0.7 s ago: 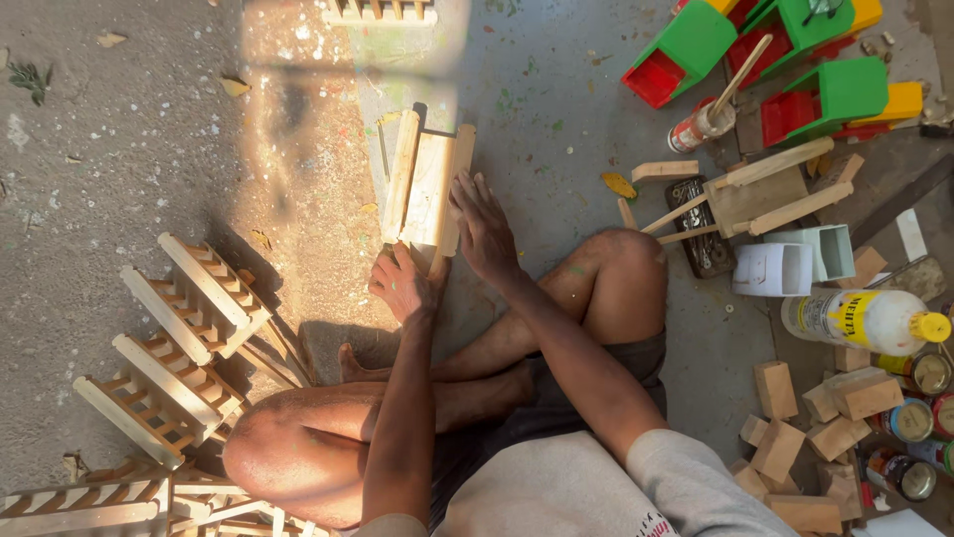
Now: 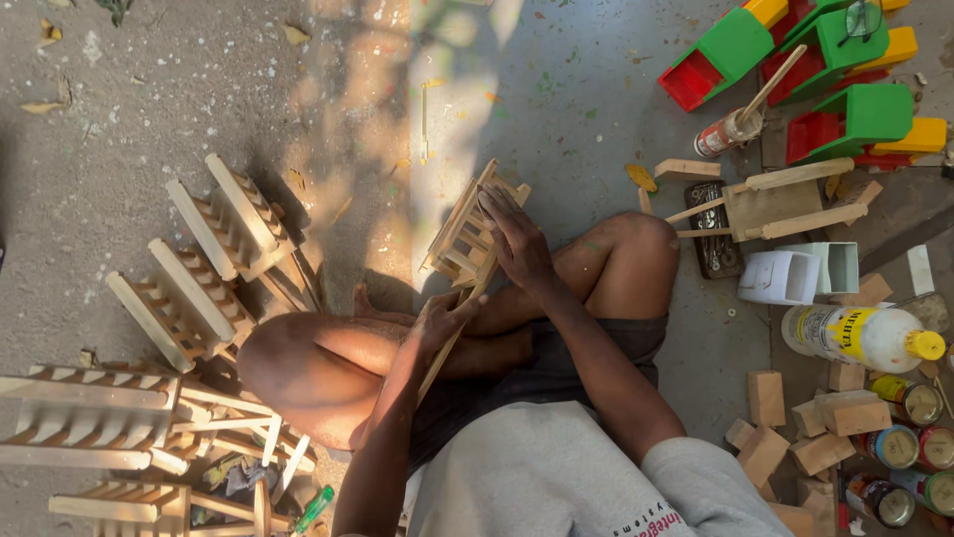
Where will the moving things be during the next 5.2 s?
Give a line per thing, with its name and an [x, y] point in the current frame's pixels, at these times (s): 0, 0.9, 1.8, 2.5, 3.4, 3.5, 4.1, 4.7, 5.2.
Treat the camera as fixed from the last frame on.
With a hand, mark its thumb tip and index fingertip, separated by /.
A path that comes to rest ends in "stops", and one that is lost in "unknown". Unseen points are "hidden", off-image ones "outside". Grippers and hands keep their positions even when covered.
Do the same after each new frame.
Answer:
wooden toy cart with slatted sides: [473, 239] [470, 246] [469, 243] [477, 235] [475, 238] [476, 239] [470, 243] [483, 247] [497, 254]
small reddish piece of sandpaper: hidden hidden hidden hidden [461, 200] hidden hidden hidden [549, 202]
left hand: [483, 298]/[476, 292] [483, 298]/[477, 309] [483, 304]/[474, 299] [480, 311]/[482, 297] [488, 298]/[476, 294] [489, 306]/[474, 302] [481, 308]/[473, 303] [495, 321]/[468, 306] [503, 330]/[459, 300]
right hand: [491, 218]/[485, 191] [476, 207]/[465, 181] [487, 180]/[493, 154] [435, 274]/[428, 258] [484, 229]/[475, 203] [507, 204]/[497, 176] [502, 198]/[489, 168] [527, 194]/[528, 171] [563, 210]/[559, 198]

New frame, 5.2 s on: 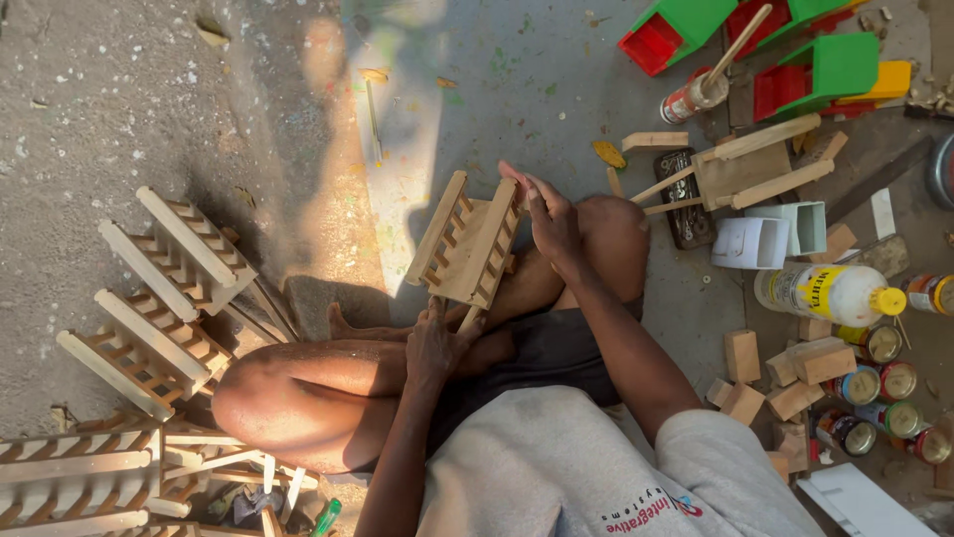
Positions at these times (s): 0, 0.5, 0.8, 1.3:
right hand: [531, 191]/[525, 177] [526, 165]/[530, 169] [515, 183]/[502, 174] [505, 179]/[495, 170]

